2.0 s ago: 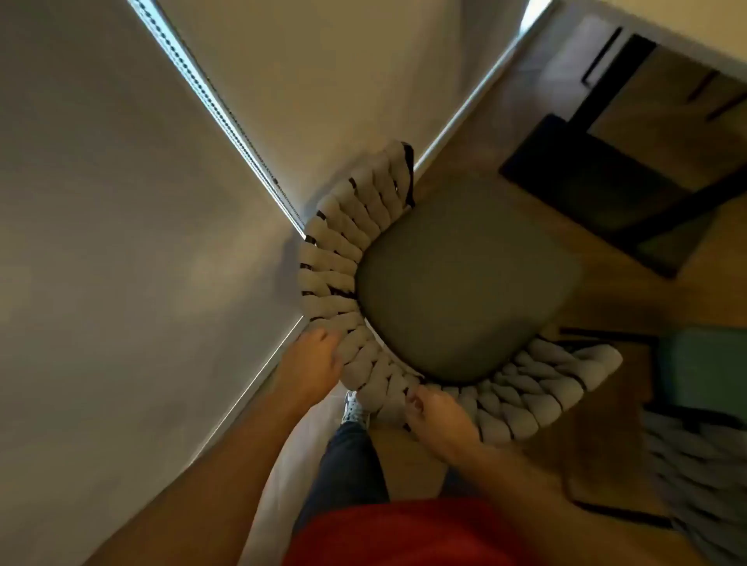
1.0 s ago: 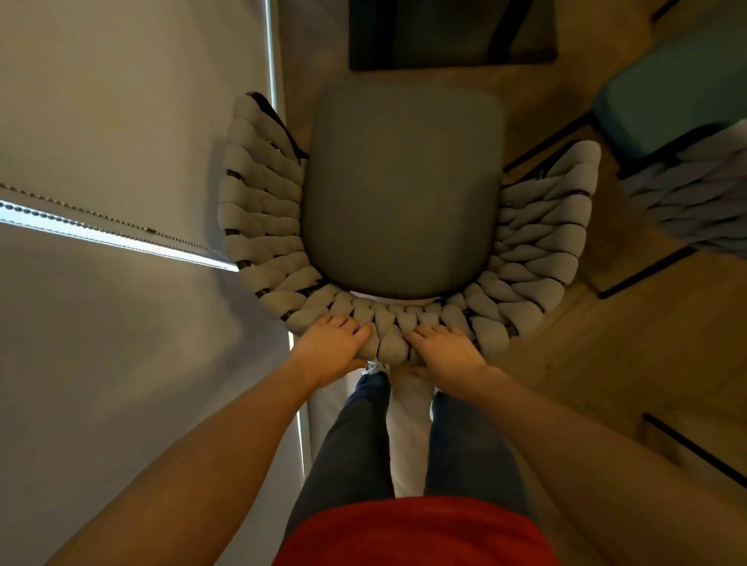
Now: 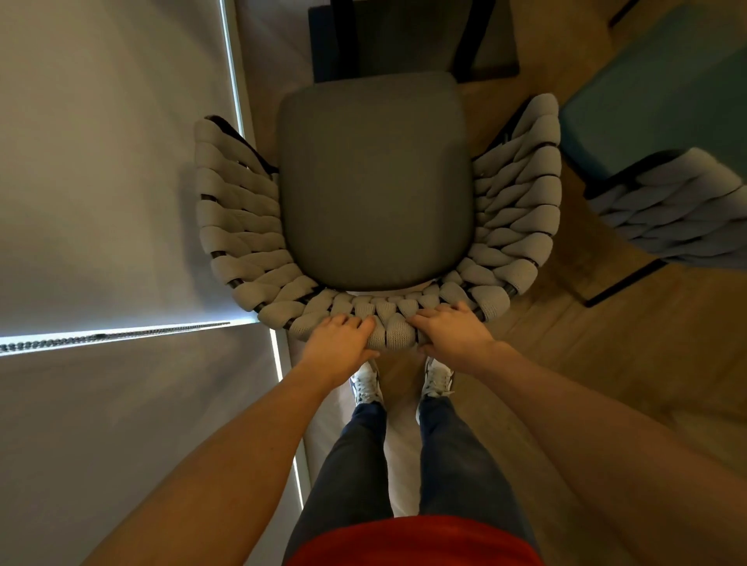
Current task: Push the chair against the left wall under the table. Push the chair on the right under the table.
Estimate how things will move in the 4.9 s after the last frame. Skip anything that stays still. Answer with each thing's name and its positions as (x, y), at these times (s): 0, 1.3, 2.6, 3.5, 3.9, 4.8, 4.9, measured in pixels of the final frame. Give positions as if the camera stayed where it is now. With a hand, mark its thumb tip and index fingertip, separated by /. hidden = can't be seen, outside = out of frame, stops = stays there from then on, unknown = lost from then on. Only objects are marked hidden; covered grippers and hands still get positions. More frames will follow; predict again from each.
grey-seat chair with woven back: (378, 208) (357, 143) (354, 98) (363, 111) stops
left hand: (381, 346)/(374, 313) (264, 231)/(266, 236) (253, 161)/(252, 173) (382, 190)/(388, 200) (611, 210)/(601, 221) outside outside
right hand: (418, 344)/(407, 318) (456, 201)/(472, 218) (445, 139)/(459, 164) (526, 185)/(521, 187) (701, 223)/(688, 221) outside outside

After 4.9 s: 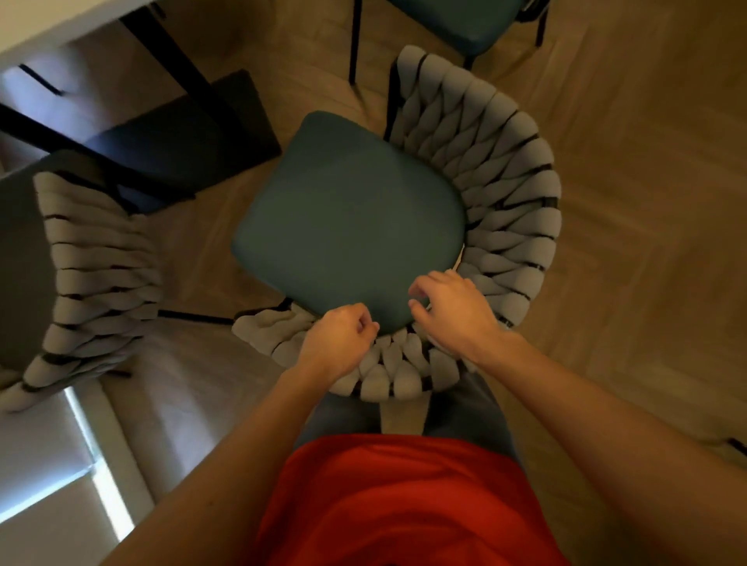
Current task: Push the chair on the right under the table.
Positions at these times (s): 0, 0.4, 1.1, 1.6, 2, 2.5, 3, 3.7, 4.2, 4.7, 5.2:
green-seat chair with woven back: (383, 230) (383, 230) (383, 230) (369, 243) (352, 239) (327, 228) (325, 226) (301, 237) (299, 245) (302, 242) (297, 218)
left hand: (375, 320)/(369, 331) (438, 329)/(443, 341) (441, 374)/(446, 377) (431, 356)/(428, 362) (397, 355)/(392, 364) (334, 344)/(331, 355) (379, 340)/(346, 330) (318, 369)/(307, 345) (199, 387)/(185, 405) (214, 372)/(200, 374) (207, 336)/(196, 340)
right hand: (412, 297)/(412, 291) (486, 280)/(482, 278) (541, 204)/(560, 198) (517, 194)/(510, 206) (489, 196)/(486, 205) (445, 199)/(438, 215) (436, 257)/(414, 229) (386, 318)/(374, 295) (397, 254)/(431, 236) (407, 256)/(422, 249) (400, 220)/(413, 215)

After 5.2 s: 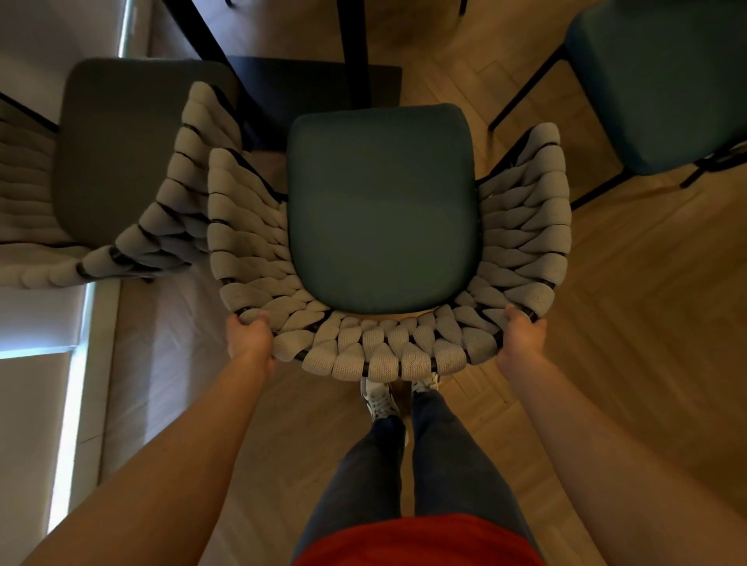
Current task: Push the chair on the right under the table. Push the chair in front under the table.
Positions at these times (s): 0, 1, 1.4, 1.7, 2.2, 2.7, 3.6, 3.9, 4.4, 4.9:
green-seat chair with woven back: (385, 233) (384, 203) (386, 200) (368, 189) stops
left hand: (263, 313)/(249, 309) (260, 251)/(245, 246) (273, 270)/(256, 270) (311, 316)/(318, 320) (489, 344)/(487, 357) outside/(734, 309) outside outside outside outside
right hand: (506, 308)/(518, 307) (495, 259)/(512, 267) (501, 269)/(501, 271) (498, 313)/(494, 308) (599, 372)/(593, 368) outside outside outside outside outside

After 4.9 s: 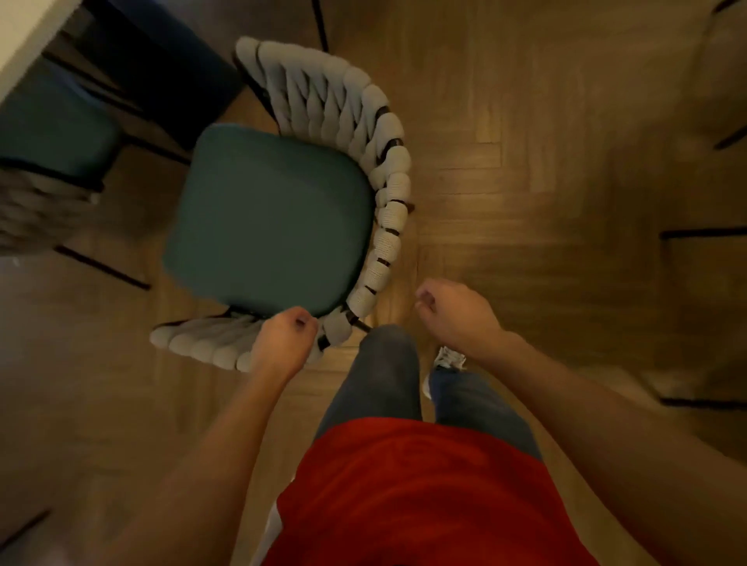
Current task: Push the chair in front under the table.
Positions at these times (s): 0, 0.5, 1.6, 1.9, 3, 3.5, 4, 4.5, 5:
green-seat chair with woven back: (292, 216) (292, 216) (282, 226) (286, 215) (283, 202) (291, 191) (292, 147) (272, 121) (274, 119)
left hand: (311, 317)/(314, 326) (321, 345)/(348, 364) (329, 312)/(339, 324) (317, 303)/(323, 315) (326, 295)/(299, 281) (334, 280)/(315, 269) (321, 223)/(303, 215) (300, 184)/(284, 179) (221, 193)/(220, 225)
right hand: (419, 300)/(417, 300) (406, 203)/(424, 228) (381, 178)/(392, 183) (384, 174)/(394, 179) (374, 239)/(356, 212) (378, 220)/(368, 202) (371, 168)/(364, 153) (351, 128)/(342, 115) (344, 46)/(389, 54)

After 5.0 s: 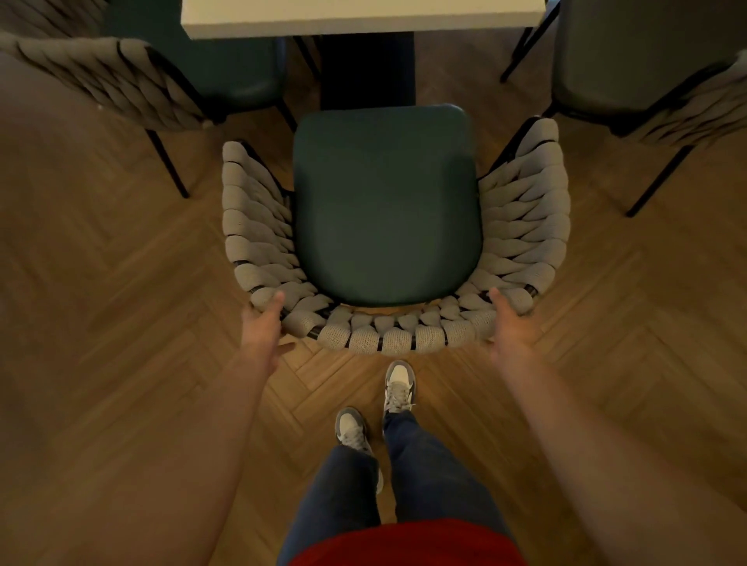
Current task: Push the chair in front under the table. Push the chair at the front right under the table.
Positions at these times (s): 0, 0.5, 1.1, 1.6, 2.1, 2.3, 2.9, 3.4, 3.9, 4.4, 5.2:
green-seat chair with woven back: (389, 228) (398, 228) (392, 210) (375, 190) (372, 188) (373, 185) (373, 187) (353, 176) stops
left hand: (278, 291)/(256, 299) (289, 287)/(278, 291) (282, 256)/(275, 262) (262, 230)/(251, 238) (254, 220)/(243, 229) (256, 218)/(244, 226) (254, 221)/(244, 227) (333, 285)/(336, 295) (516, 208)/(517, 220) (696, 131)/(700, 143) outside
right hand: (486, 284)/(516, 304) (492, 305)/(510, 310) (481, 271)/(494, 276) (458, 232)/(473, 242) (449, 237)/(466, 243) (451, 234)/(466, 244) (453, 234)/(470, 242) (485, 281)/(483, 284) (605, 257)/(592, 255) outside/(739, 176) outside

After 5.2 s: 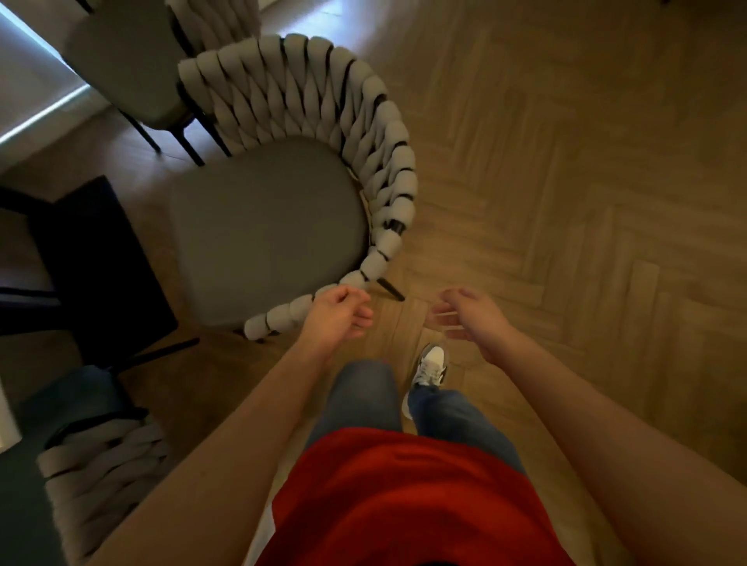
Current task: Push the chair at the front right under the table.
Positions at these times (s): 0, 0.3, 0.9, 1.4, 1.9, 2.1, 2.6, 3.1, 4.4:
grey-seat chair with woven back: (294, 208) (294, 208) (294, 208) (294, 208) (289, 223) (291, 225) (270, 228) (235, 222) (199, 215)
left hand: (359, 293)/(369, 300) (399, 228)/(407, 233) (381, 115)/(391, 119) (373, 112)/(378, 113) (400, 179)/(408, 192) (383, 188)/(397, 202) (353, 198)/(369, 210) (308, 190)/(323, 202) (253, 197)/(263, 211)
right hand: (443, 290)/(435, 295) (464, 206)/(460, 215) (412, 63)/(414, 76) (359, 39)/(359, 49) (331, 73)/(340, 86) (334, 83)/(343, 91) (306, 86)/(314, 91) (260, 76)/(268, 81) (194, 62)/(203, 69)

